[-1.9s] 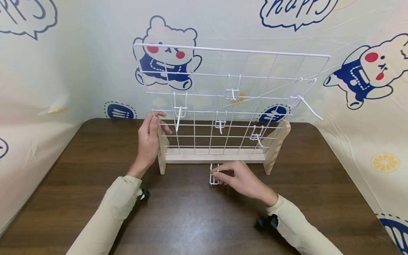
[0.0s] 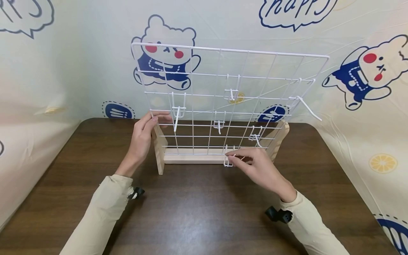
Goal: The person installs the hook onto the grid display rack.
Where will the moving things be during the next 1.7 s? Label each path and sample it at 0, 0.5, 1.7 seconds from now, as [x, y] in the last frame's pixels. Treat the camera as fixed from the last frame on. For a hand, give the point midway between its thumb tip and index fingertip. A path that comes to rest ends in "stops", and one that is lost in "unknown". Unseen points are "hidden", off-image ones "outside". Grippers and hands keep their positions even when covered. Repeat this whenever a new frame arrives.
white wire hook: [229, 159] [233, 148] [230, 145]
right hand: [222, 158] [226, 150] [221, 155]

